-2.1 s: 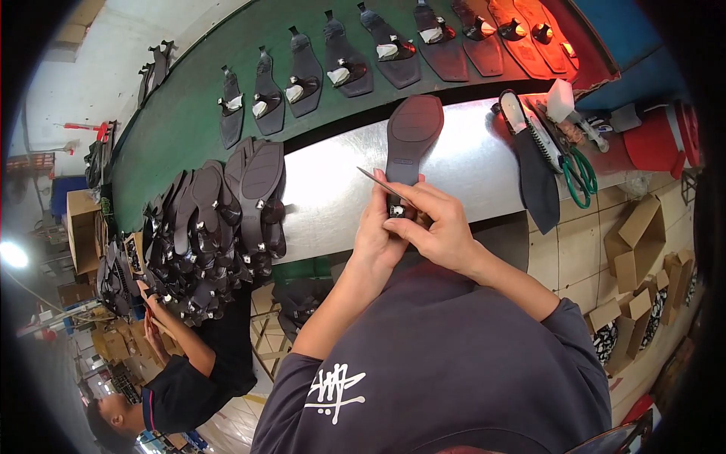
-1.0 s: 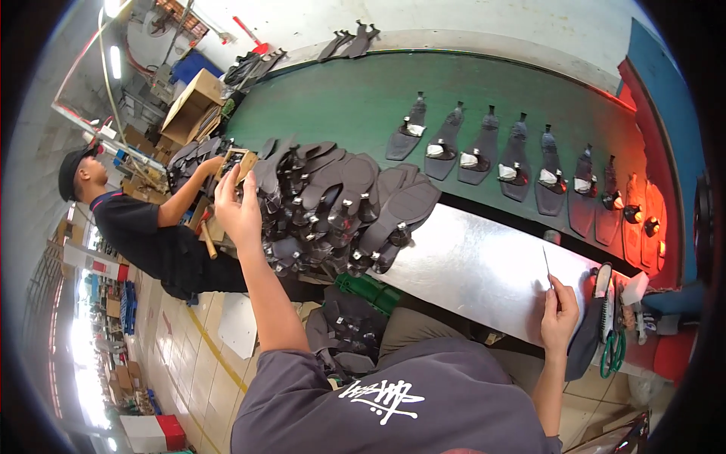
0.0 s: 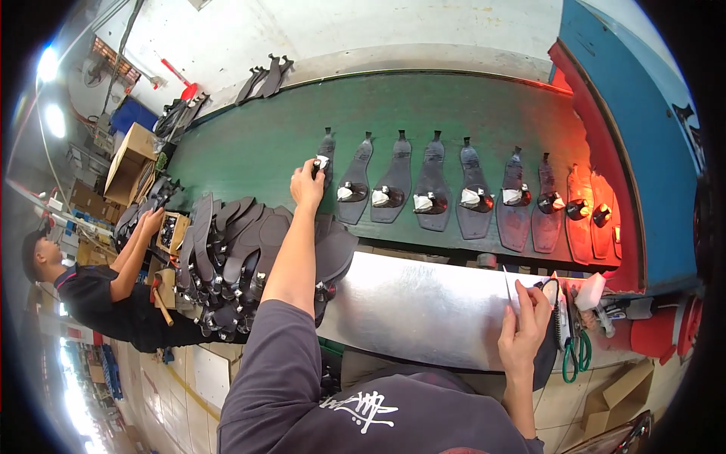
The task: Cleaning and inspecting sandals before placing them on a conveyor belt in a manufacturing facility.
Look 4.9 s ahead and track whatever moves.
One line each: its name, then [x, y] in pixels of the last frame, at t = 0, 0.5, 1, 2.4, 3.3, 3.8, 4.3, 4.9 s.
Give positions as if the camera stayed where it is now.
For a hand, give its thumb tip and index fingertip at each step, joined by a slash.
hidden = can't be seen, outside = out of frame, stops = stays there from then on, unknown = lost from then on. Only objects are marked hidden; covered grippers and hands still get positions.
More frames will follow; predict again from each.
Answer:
wooden-handled metal tool: [510, 301] [516, 322] stops
black sandal sole: [323, 161] [417, 259] [437, 360] [457, 362] [455, 359] [453, 359] [454, 366] [465, 357]
black sandal heel with white paper: [321, 163] [401, 231] [422, 325] [417, 340] [423, 338] stops
left hand: [322, 170]/[316, 163] [395, 235]/[401, 227] [422, 327]/[436, 313] [415, 339]/[426, 311] [416, 342]/[428, 313] [416, 346]/[425, 317] [411, 352]/[425, 330] [415, 343]/[430, 319]
right hand: [513, 312]/[523, 284] [479, 336]/[489, 321] [415, 383]/[447, 372] [454, 378]/[462, 352] [453, 374]/[460, 348] [453, 374]/[458, 349] [453, 376]/[455, 351] [458, 360]/[455, 340]

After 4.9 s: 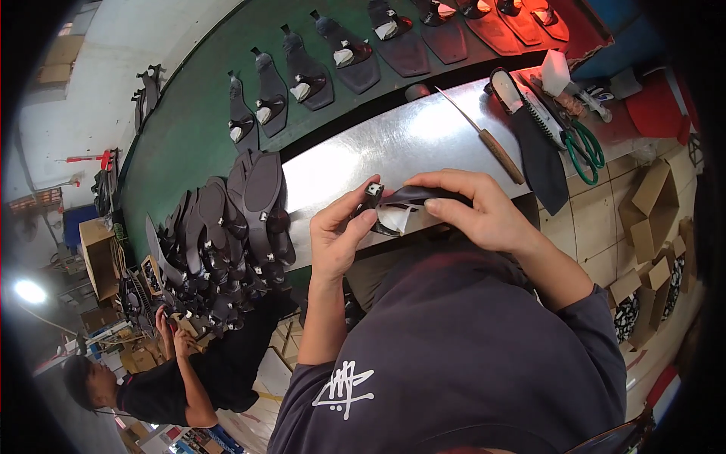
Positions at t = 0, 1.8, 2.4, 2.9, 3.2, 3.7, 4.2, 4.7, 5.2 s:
black sandal sole: [442, 201] [457, 212] [438, 208] [437, 213] [436, 205] [441, 213] [431, 224] [430, 228] [432, 232]
black sandal heel with white paper: [381, 207] [382, 216] [384, 215] [383, 221] [385, 216] [387, 219] [378, 217] [376, 218] [383, 222]
left hand: [374, 215]/[373, 180] [396, 242]/[381, 182] [383, 222]/[382, 184] [381, 225]/[383, 188] [370, 212]/[381, 182] [384, 224]/[381, 193] [379, 220]/[373, 195] [369, 235]/[367, 205] [369, 241]/[375, 211]
right hand: [432, 207]/[415, 185] [433, 203]/[411, 199] [428, 223]/[412, 198] [426, 221]/[411, 205] [428, 208]/[414, 197] [433, 225]/[423, 198] [421, 235]/[413, 206] [418, 239]/[412, 209] [419, 239]/[412, 214]

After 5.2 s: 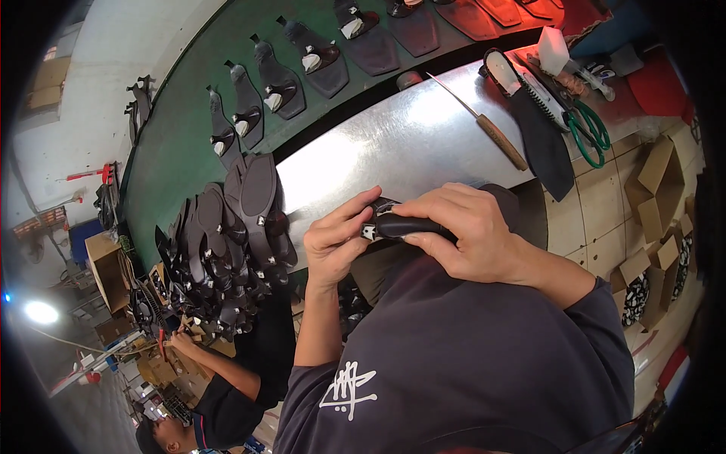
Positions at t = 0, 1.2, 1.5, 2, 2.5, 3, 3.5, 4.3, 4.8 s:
wooden-handled metal tool: [479, 118] [479, 118] [479, 118] [479, 118] [479, 118] [479, 118] [479, 118] [418, 222] [415, 215]
black sandal sole: [431, 228] [437, 223] [437, 227] [438, 225] [442, 216] [446, 220] [447, 210] [400, 134] [401, 135]
black sandal heel with white paper: [379, 221] [390, 217] [387, 221] [388, 217] [385, 227] [393, 236] [384, 237] [376, 208] [377, 213]
left hand: [368, 240]/[370, 210] [374, 229]/[385, 193] [384, 228]/[384, 194] [383, 222]/[386, 189] [374, 217]/[388, 192] [394, 223]/[405, 211] [395, 218]/[394, 217] [361, 181]/[382, 177] [360, 184]/[378, 186]
right hand: [418, 237]/[408, 212] [417, 230]/[411, 220] [420, 245]/[412, 232] [416, 243]/[413, 230] [418, 227]/[417, 216] [418, 230]/[428, 219] [415, 224]/[418, 213] [428, 228]/[406, 179] [421, 219]/[401, 181]

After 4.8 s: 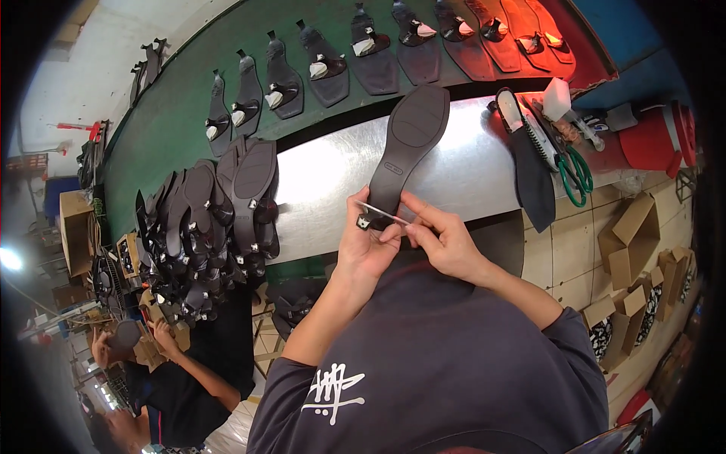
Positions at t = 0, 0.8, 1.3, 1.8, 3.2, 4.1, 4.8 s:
wooden-handled metal tool: [408, 224] [406, 215] [391, 245] [395, 209] [383, 166] [371, 157] [448, 107]
black sandal sole: [408, 148] [435, 163] [432, 150] [321, 115] [304, 145] [281, 179] [126, 224]
black sandal heel with white paper: [371, 217] [359, 217] [347, 214] [361, 203] [357, 148] [374, 161] [154, 265]
left hand: [361, 187]/[377, 192] [309, 186]/[363, 199] [286, 191]/[349, 197] [343, 162]/[357, 179] [350, 163]/[346, 164] [373, 179]/[349, 143] [152, 267]/[138, 237]
right hand: [413, 229]/[401, 190] [413, 225]/[395, 211] [405, 251]/[398, 243] [406, 215]/[408, 215] [389, 170]/[374, 157] [384, 178]/[373, 145] [472, 115]/[463, 103]

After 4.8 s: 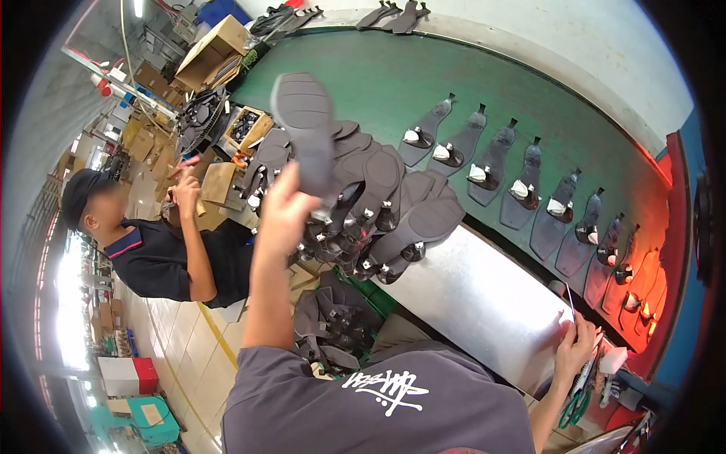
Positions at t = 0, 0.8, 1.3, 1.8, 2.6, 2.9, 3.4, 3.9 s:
wooden-handled metal tool: [574, 318] [562, 336] [562, 336] [554, 334] hidden hidden [559, 358] [559, 358]
black sandal sole: [309, 131] [341, 166] stops
black sandal heel with white paper: [320, 208] [302, 194] stops
black sandal sole: [423, 132] [423, 132] [426, 123] [382, 94] [550, 345] [540, 338] [516, 350] [516, 352]
black sandal heel with white paper: [417, 137] [417, 137] [417, 130] [363, 92] [522, 312] [502, 316] [492, 322] [494, 325]
left hand: [311, 202]/[319, 162] [372, 116]/[350, 95] [426, 134]/[410, 120] [377, 89]/[357, 87] [513, 314]/[521, 300] [492, 313]/[507, 302] [483, 324]/[498, 304] [485, 332]/[501, 311]
right hand: [574, 326]/[577, 314] [531, 319]/[535, 301] [510, 309]/[512, 295] [538, 334]/[541, 319] [562, 363]/[578, 337] [522, 357]/[545, 358] [510, 365]/[527, 341] [508, 365]/[523, 342]

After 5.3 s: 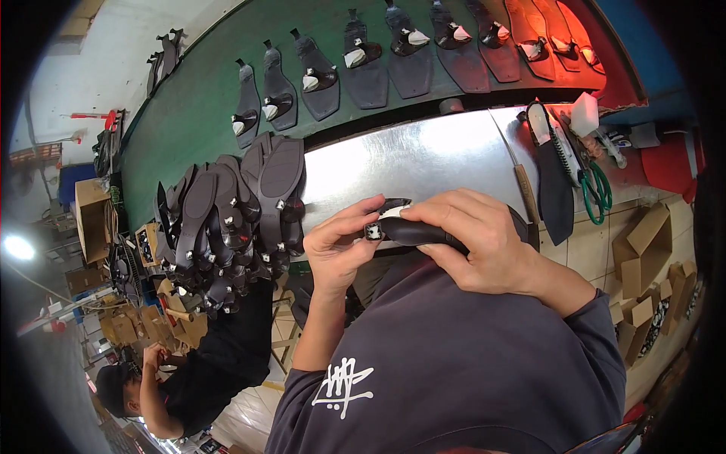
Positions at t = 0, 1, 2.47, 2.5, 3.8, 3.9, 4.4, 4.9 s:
wooden-handled metal tool: [517, 167] [517, 167] [517, 167] [517, 167] [426, 228] [419, 236] [424, 213] [407, 242]
black sandal sole: [431, 233] [444, 226] [441, 229] [441, 229] [409, 155] [401, 148] [417, 153] [419, 193]
black sandal heel with white paper: [383, 222] [393, 220] [388, 240] [388, 240] [376, 223] [376, 222] [385, 235] [355, 237]
left hand: [374, 242]/[374, 212] [388, 233]/[391, 200] [386, 231]/[398, 216] [386, 231]/[398, 217] [365, 202]/[381, 198] [366, 193]/[380, 192] [376, 196]/[386, 202] [300, 227]/[367, 217]
right hand: [434, 246]/[416, 213] [428, 241]/[417, 231] [420, 237]/[420, 215] [419, 237]/[419, 217] [436, 226]/[416, 201] [426, 236]/[405, 202] [426, 219]/[411, 200] [406, 245]/[391, 220]

